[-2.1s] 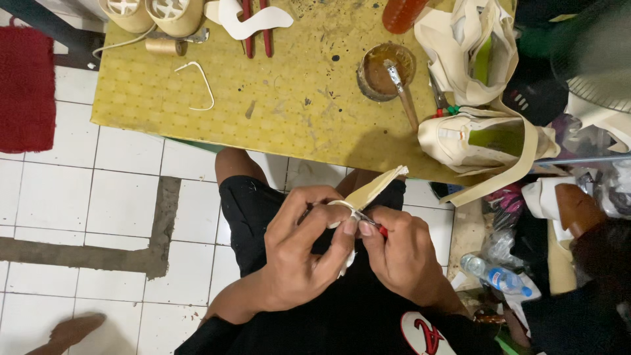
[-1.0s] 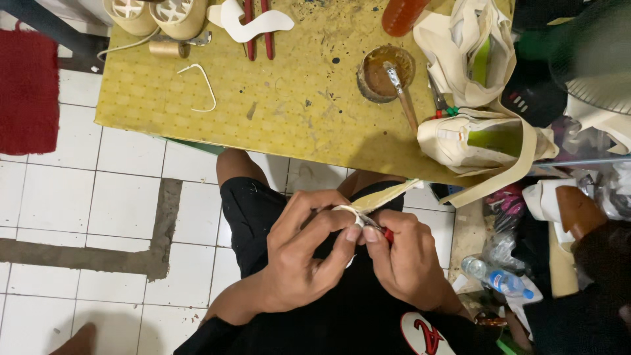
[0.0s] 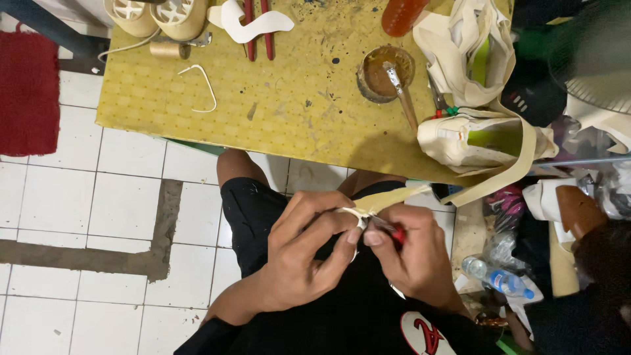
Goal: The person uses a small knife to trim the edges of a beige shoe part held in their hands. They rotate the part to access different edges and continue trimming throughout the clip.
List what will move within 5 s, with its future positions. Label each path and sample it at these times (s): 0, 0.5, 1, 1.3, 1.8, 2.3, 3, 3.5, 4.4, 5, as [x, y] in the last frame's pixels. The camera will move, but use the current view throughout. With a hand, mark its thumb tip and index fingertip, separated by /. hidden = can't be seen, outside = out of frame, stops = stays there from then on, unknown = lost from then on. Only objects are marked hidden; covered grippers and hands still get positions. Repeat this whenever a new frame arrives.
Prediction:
small red-handled knife: [388, 229] [391, 234] [386, 222] [374, 221] [375, 222] [374, 223] [375, 225] [377, 227] [377, 225] [377, 221]
left hand: [355, 226]/[357, 223] [352, 217]/[352, 209] [344, 213]/[344, 209] [341, 212]/[343, 208] [345, 214]/[346, 207] [342, 216]/[344, 214] [343, 218]/[346, 215] [344, 220]/[346, 215] [349, 223]/[350, 218] [351, 227]/[353, 219]
right hand: [368, 230]/[377, 239] [367, 216]/[365, 207] [375, 231]/[392, 203] [369, 227]/[378, 215] [366, 226]/[379, 214] [368, 226]/[379, 216] [369, 230]/[377, 221] [369, 231]/[381, 220] [371, 231]/[379, 225] [372, 226]/[380, 215]

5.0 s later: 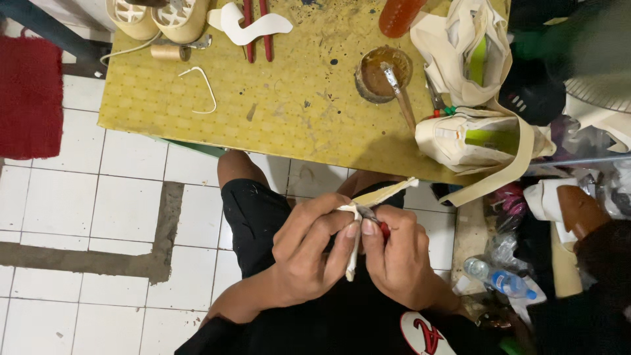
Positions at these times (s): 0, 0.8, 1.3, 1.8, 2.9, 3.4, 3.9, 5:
beige shoe part: [367, 200] [387, 188] [369, 194] [370, 195] [373, 198] [380, 196] [395, 192] [369, 187]
small red-handled knife: [376, 221] [405, 222] [376, 215] [376, 215] [379, 216] [406, 218] [391, 227] [375, 209]
left hand: [348, 225]/[351, 217] [358, 205]/[358, 211] [350, 204]/[353, 206] [350, 211]/[351, 205] [353, 215]/[355, 211] [361, 219]/[362, 213] [354, 198]/[359, 197] [349, 201]/[349, 197]
right hand: [371, 226]/[379, 214] [374, 206]/[369, 205] [373, 223]/[383, 215] [371, 221]/[383, 215] [372, 222]/[381, 216] [381, 213]/[388, 189] [369, 200]/[366, 199] [370, 217]/[383, 210]

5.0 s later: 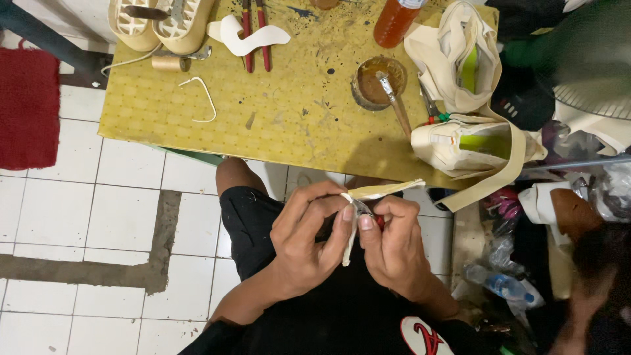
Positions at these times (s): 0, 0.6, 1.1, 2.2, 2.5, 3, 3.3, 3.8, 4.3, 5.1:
beige shoe part: [366, 192] [366, 192] [370, 193] [370, 196] [370, 200] [376, 191] [387, 191] [374, 187] [367, 196] [368, 191]
small red-handled knife: [372, 214] [372, 215] [371, 216] [375, 222] [376, 222] [394, 221] [384, 229] [394, 210] [366, 213] [368, 214]
right hand: [368, 221]/[380, 215] [367, 221]/[380, 214] [366, 220]/[378, 211] [367, 229]/[376, 214] [369, 228]/[379, 216] [367, 209]/[367, 206] [358, 203]/[357, 199] [370, 212]/[372, 203] [367, 223]/[377, 216] [370, 225]/[374, 221]

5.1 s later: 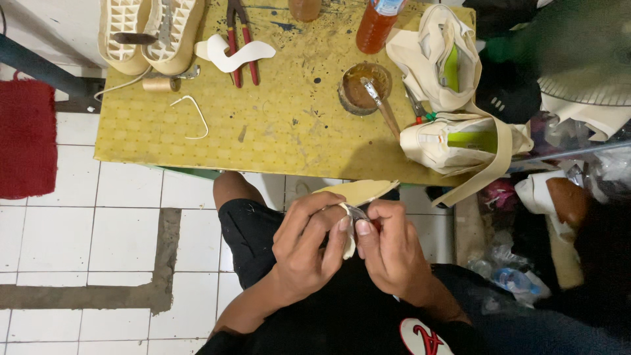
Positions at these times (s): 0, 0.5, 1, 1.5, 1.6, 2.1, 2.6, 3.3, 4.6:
beige shoe part: [358, 193] [369, 188] [357, 189] [348, 192] [348, 192] [343, 192] [344, 192] [377, 187] [351, 195]
small red-handled knife: [362, 216] [377, 228] [383, 213] [365, 220] [366, 219] [363, 219] [362, 219] [377, 223] [362, 218]
right hand: [365, 226]/[369, 222] [357, 210]/[354, 208] [370, 211]/[376, 186] [362, 227]/[379, 216] [362, 228]/[379, 216] [359, 227]/[374, 215] [356, 225]/[362, 212] [363, 215]/[364, 205] [359, 224]/[372, 218]

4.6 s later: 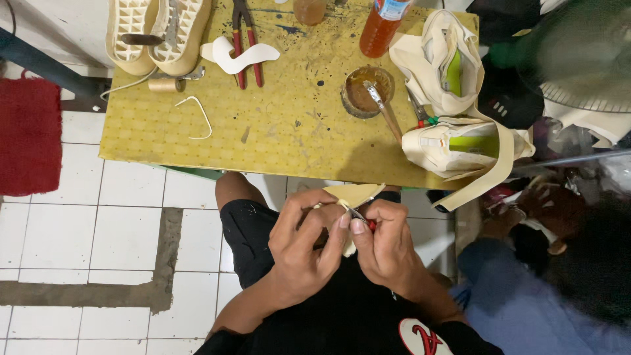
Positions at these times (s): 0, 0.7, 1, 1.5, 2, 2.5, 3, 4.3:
beige shoe part: [353, 195] [349, 195] [350, 197] [349, 198] [356, 192] [373, 192] [351, 195] [348, 195]
small red-handled knife: [364, 219] [363, 221] [366, 222] [365, 222] [379, 225] [372, 230] [378, 206] [361, 218]
left hand: [343, 213]/[341, 213] [340, 216]/[340, 215] [343, 218]/[343, 219] [342, 221]/[341, 221] [337, 227]/[339, 223] [342, 220]/[341, 213] stops
right hand: [360, 225]/[373, 219] [360, 228]/[372, 219] [361, 229]/[374, 216] [360, 228]/[370, 220] [358, 220]/[360, 215] [357, 224]/[357, 214] [360, 204]/[359, 197] [358, 225]/[373, 216]

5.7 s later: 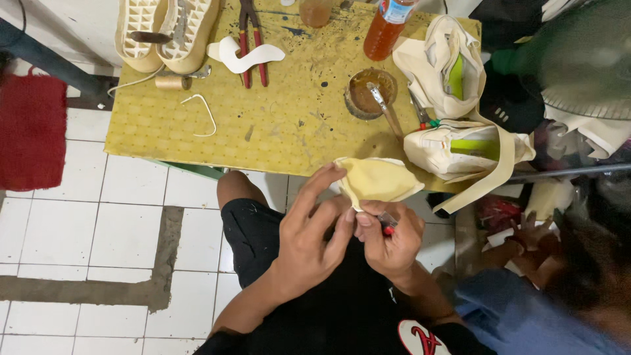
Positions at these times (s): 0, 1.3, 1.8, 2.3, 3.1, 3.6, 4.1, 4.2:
beige shoe part: [376, 181] [351, 187] [349, 187] [348, 187] [341, 188] [339, 189] [361, 181] [364, 181]
small red-handled knife: [387, 225] [358, 210] [357, 209] [356, 209] [352, 209] [353, 212] [372, 221] [373, 222]
left hand: [350, 206]/[352, 207] [342, 210]/[336, 208] [340, 209]/[338, 207] [340, 208]/[336, 207] [338, 211]/[335, 211] [336, 214]/[334, 212] [338, 207]/[334, 206] [341, 206]/[337, 205]
right hand: [367, 209]/[366, 203] [364, 219]/[375, 207] [363, 219]/[375, 207] [362, 219]/[373, 210] [359, 219]/[370, 210] [358, 222]/[365, 211] [350, 209]/[344, 195] [356, 207]/[347, 194]

